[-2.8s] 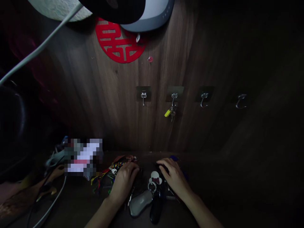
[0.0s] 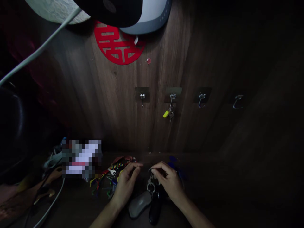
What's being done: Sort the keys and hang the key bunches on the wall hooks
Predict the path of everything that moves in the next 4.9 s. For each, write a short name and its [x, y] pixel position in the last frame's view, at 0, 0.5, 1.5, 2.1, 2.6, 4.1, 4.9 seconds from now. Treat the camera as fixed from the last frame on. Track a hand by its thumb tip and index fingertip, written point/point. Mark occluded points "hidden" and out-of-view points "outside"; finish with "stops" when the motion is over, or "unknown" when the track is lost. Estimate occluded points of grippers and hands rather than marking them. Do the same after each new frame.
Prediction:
small dark key bunch on a ring: [151, 175] [148, 176] [164, 145] [173, 112] stops
left hand: [140, 168]/[144, 167] [145, 173]/[146, 177] [145, 183]/[150, 183] [145, 184]/[149, 183] [145, 184]/[149, 183] [137, 177]/[139, 180] [140, 171]/[140, 177]
right hand: [153, 169]/[152, 172] [151, 173]/[151, 176] [168, 143]/[167, 147] [175, 108]/[174, 112] [174, 117]/[173, 120] [154, 174]/[151, 178] [146, 180]/[140, 175]

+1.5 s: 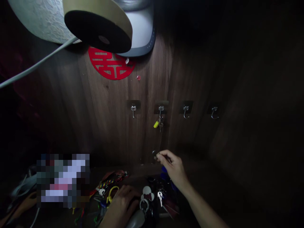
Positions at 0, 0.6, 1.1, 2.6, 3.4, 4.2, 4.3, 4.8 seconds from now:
small dark key bunch on a ring: [155, 156] [162, 123] stops
small brass key bunch: hidden hidden hidden hidden [132, 191] [137, 187] [137, 188] [138, 190]
left hand: [137, 201]/[142, 200] [137, 201]/[142, 200] [137, 201]/[142, 200] [129, 195]/[130, 197] [132, 187]/[131, 194] [137, 190]/[136, 185] [139, 193]/[139, 187] [135, 187]/[134, 191]
right hand: [158, 155]/[158, 158] [163, 120]/[163, 123] [163, 128]/[163, 130] [147, 189]/[144, 194] [138, 197]/[132, 191] [138, 189]/[137, 184] [138, 188]/[138, 183] [143, 181]/[140, 184]

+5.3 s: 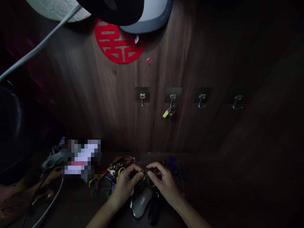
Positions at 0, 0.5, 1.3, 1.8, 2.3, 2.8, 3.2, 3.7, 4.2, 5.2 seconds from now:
small brass key bunch: [145, 175] [144, 177] [147, 179] [145, 174] [163, 139] [171, 113] stops
multicolored braided cord bundle: [109, 177] [109, 177] [109, 177] [109, 177] [109, 177] [109, 177] [109, 177] [109, 177] [109, 177] [102, 185]
left hand: [144, 172]/[142, 176] [143, 171]/[141, 175] [146, 175]/[145, 176] [143, 171]/[144, 173] [145, 186]/[151, 187] [146, 185]/[151, 187] [145, 185]/[151, 186] [145, 185]/[151, 188] [145, 185]/[151, 187] [118, 165]/[124, 164]
right hand: [149, 171]/[147, 171] [150, 172]/[146, 174] [149, 170]/[149, 176] [148, 168]/[149, 174] [167, 135]/[166, 139] [175, 105]/[175, 109] [174, 110]/[174, 113] [169, 138]/[169, 139] [157, 161]/[156, 162] [148, 178]/[143, 181]

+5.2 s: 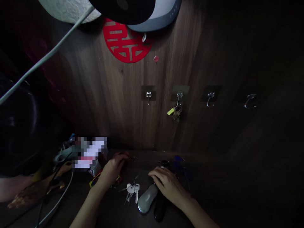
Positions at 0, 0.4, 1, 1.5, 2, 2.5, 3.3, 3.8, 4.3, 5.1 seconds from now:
larger silver key bunch: [130, 192] [130, 192] [130, 192] [130, 192] [136, 188] hidden hidden [150, 172] stops
key bunch with grey and black fobs: [153, 199] [153, 199] [158, 192] stops
multicolored braided cord bundle: [110, 179] [111, 179] [109, 184] [104, 192] [105, 188] stops
left hand: [124, 162]/[130, 161] [118, 160]/[124, 159] [119, 162]/[115, 166] [128, 168]/[125, 174] [138, 179]/[139, 179] [142, 176]/[148, 175] [145, 174]/[149, 175] [148, 168]/[147, 173] [150, 170]/[153, 163] [152, 172]/[152, 166]
right hand: [154, 176]/[148, 178] [157, 172]/[151, 174] [165, 165]/[159, 165] [176, 156]/[171, 154] [180, 154]/[175, 152] [176, 156]/[171, 154] [158, 170]/[153, 170] [154, 174]/[151, 171] [156, 166]/[152, 168] [155, 169]/[155, 171]

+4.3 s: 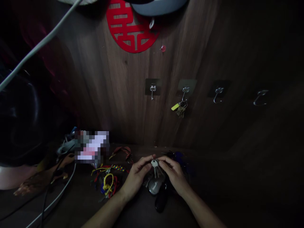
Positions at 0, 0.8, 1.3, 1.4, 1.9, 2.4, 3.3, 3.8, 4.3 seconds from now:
larger silver key bunch: [155, 168] [153, 168] [155, 169] [155, 170] [153, 172] [152, 171] [152, 171] [166, 165] [183, 132]
left hand: [152, 164]/[156, 157] [155, 167]/[155, 161] [156, 168]/[159, 163] [155, 168]/[159, 164] [155, 169]/[158, 163] [154, 168]/[156, 161] [151, 164]/[157, 166] [145, 159]/[147, 160] [149, 169]/[153, 173]
right hand: [159, 161]/[155, 163] [158, 163]/[157, 166] [162, 159]/[161, 160] [163, 159]/[161, 159] [163, 159]/[160, 160] [159, 169]/[154, 167] [161, 166]/[157, 166] [170, 157]/[169, 160] [189, 121]/[187, 125]

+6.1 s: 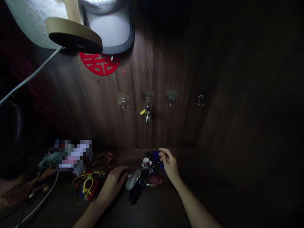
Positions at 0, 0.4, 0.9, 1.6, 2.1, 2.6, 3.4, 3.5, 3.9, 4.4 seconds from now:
small silver key bunch: [129, 178] [129, 178] [129, 178] [132, 175] [140, 167] [142, 168] [142, 166] [143, 165] [139, 165] [141, 167]
key bunch with grey and black fobs: [136, 182] [140, 184] [150, 187] [153, 186] stops
left hand: [127, 173]/[130, 171] [133, 190]/[136, 183] [123, 191]/[132, 184] [132, 170]/[133, 171] [140, 166]/[138, 168] [144, 168]/[143, 165] [142, 166]/[141, 169] [141, 165]/[141, 170] [141, 164]/[139, 172] [143, 165]/[142, 174]
right hand: [162, 152]/[159, 150] [149, 165]/[144, 168] [147, 174]/[143, 181] [149, 169]/[144, 176] [141, 172]/[141, 171] [144, 164]/[144, 167] [144, 163]/[145, 165] [145, 162]/[144, 165] [144, 167]/[143, 167] [147, 166]/[145, 169]

